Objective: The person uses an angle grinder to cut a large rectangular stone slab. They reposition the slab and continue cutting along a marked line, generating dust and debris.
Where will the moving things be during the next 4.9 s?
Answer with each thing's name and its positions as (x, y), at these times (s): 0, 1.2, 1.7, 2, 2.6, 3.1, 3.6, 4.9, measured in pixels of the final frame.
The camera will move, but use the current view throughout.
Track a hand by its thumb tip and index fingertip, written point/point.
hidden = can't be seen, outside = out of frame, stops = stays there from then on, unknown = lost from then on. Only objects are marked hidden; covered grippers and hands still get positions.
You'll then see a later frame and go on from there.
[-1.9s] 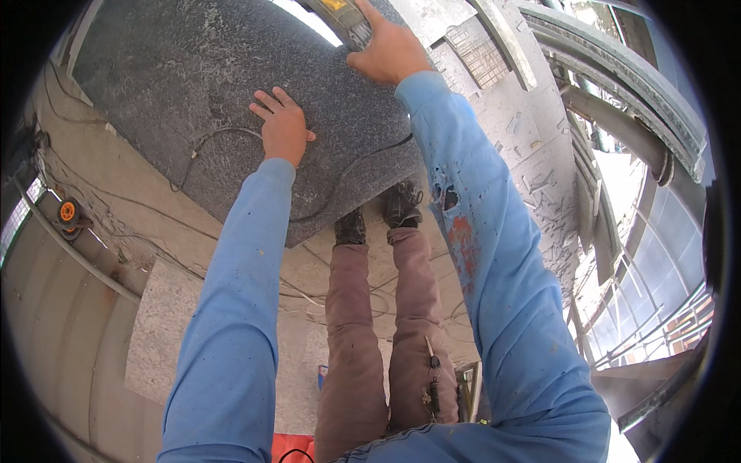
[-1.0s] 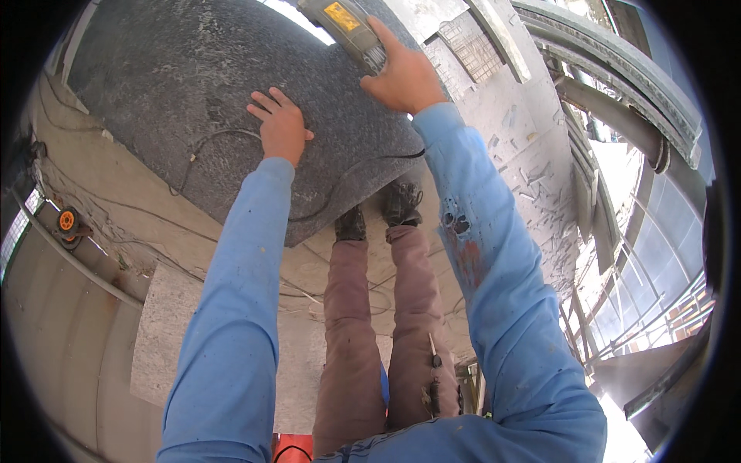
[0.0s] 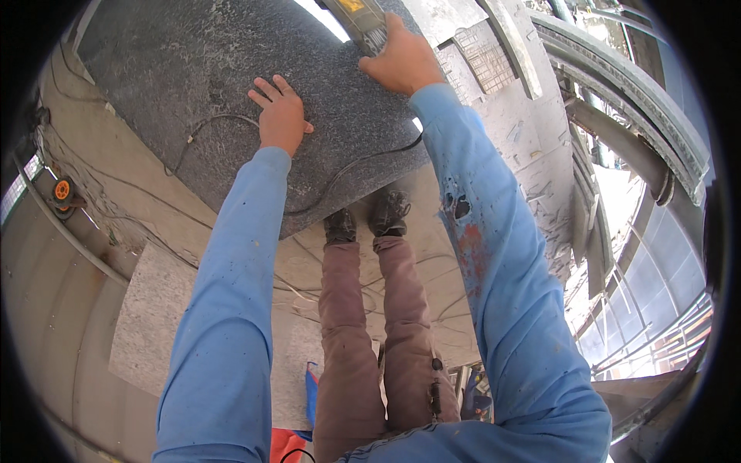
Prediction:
right hand: (368, 60)/(390, 18) (382, 79)/(403, 35) (374, 67)/(394, 30) (366, 57)/(386, 26) (376, 73)/(399, 32) (378, 76)/(402, 38) (368, 59)/(391, 29) (370, 64)/(394, 37)

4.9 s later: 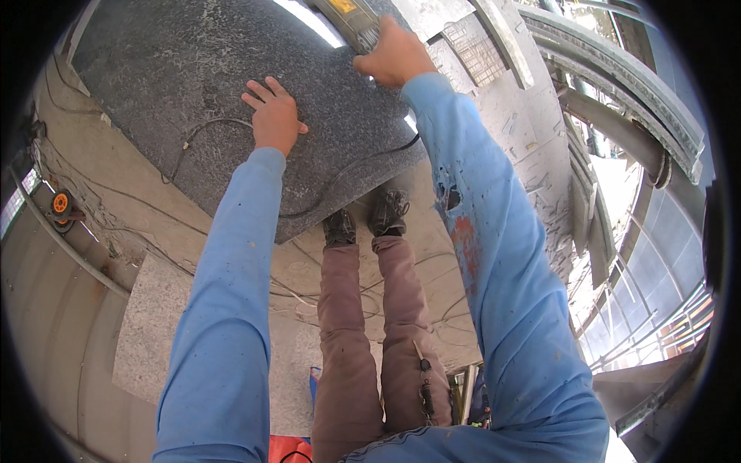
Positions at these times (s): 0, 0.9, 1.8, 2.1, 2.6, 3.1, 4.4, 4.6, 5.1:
grey corded angle grinder with yellow label: (348, 16) (360, 27) (350, 18) (362, 32) (367, 38) (359, 30) (358, 27) stops
right hand: (363, 61)/(385, 35) (376, 79)/(397, 49) (364, 65)/(386, 36) (376, 84)/(397, 55) (382, 93)/(401, 63) (376, 82)/(395, 55) (373, 83)/(394, 55) (377, 89)/(397, 60) (373, 84)/(397, 56)

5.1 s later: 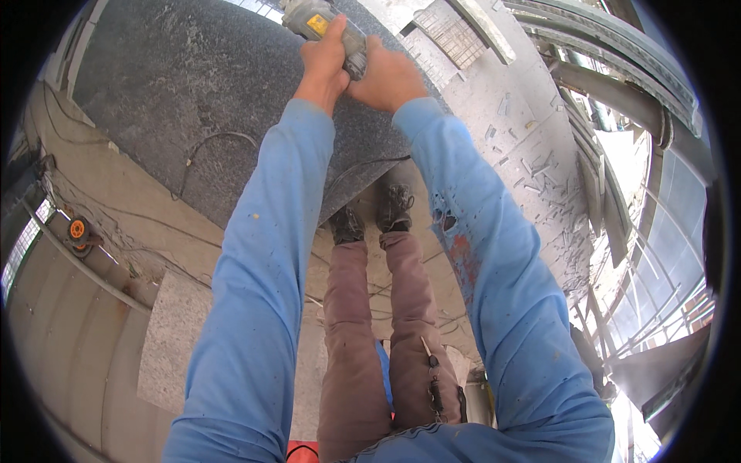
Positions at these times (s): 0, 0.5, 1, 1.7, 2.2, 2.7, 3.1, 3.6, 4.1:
grey corded angle grinder with yellow label: (328, 28) (321, 24) (308, 19) (332, 32) (328, 27) (319, 23) (333, 31) (333, 36) (324, 30)
left hand: (342, 17)/(339, 25) (332, 11)/(334, 22) (318, 6)/(323, 13) (349, 21)/(340, 32) (335, 16)/(342, 27) (326, 10)/(330, 19) (343, 22)/(343, 31) (353, 26)/(341, 31) (338, 19)/(340, 28)
right hand: (350, 82)/(370, 51) (343, 70)/(355, 26) (323, 50)/(337, 22) (352, 83)/(367, 40) (346, 73)/(361, 32) (334, 55)/(348, 28) (350, 80)/(364, 40) (354, 88)/(371, 46) (344, 75)/(362, 38)

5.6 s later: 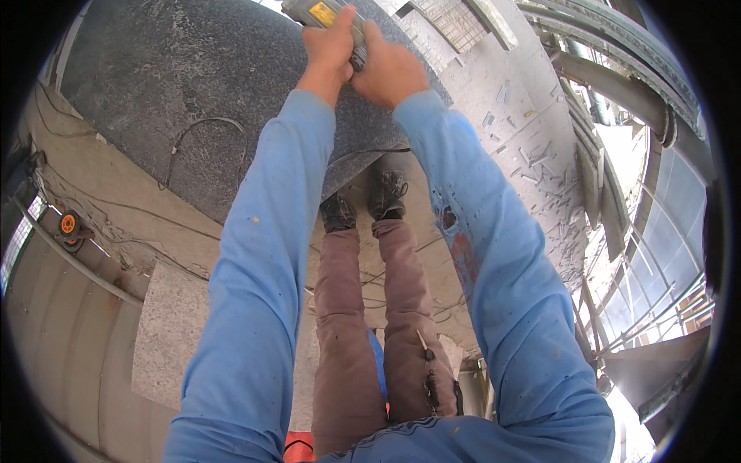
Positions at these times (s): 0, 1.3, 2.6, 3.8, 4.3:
grey corded angle grinder with yellow label: (330, 20) (333, 23) (318, 1) (336, 25) (328, 17)
left hand: (345, 11)/(346, 19) (353, 12)/(346, 18) (330, 16)/outside (341, 36)/(349, 12) (329, 26)/(339, 3)
right hand: (349, 70)/(369, 28) (353, 77)/(371, 41) (346, 49)/(353, 19) (363, 78)/(366, 38) (351, 63)/(353, 25)

